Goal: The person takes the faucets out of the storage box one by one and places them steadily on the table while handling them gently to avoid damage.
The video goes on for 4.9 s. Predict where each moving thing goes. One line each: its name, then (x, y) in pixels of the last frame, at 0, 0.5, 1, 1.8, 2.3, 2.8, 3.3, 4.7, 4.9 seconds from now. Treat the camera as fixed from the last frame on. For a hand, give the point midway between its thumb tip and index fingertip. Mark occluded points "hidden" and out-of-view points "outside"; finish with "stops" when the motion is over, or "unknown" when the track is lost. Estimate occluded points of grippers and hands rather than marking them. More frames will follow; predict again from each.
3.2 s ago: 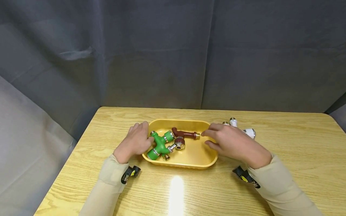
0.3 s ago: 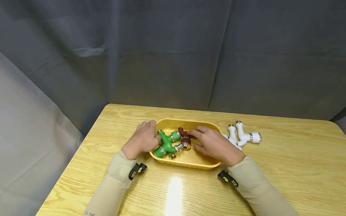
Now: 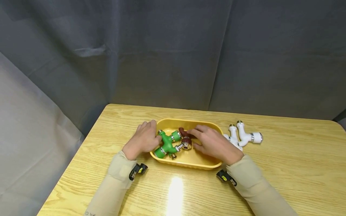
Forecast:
dark red faucet: (186, 136) (185, 137) (186, 137) (186, 139) (187, 141) (188, 143) stops

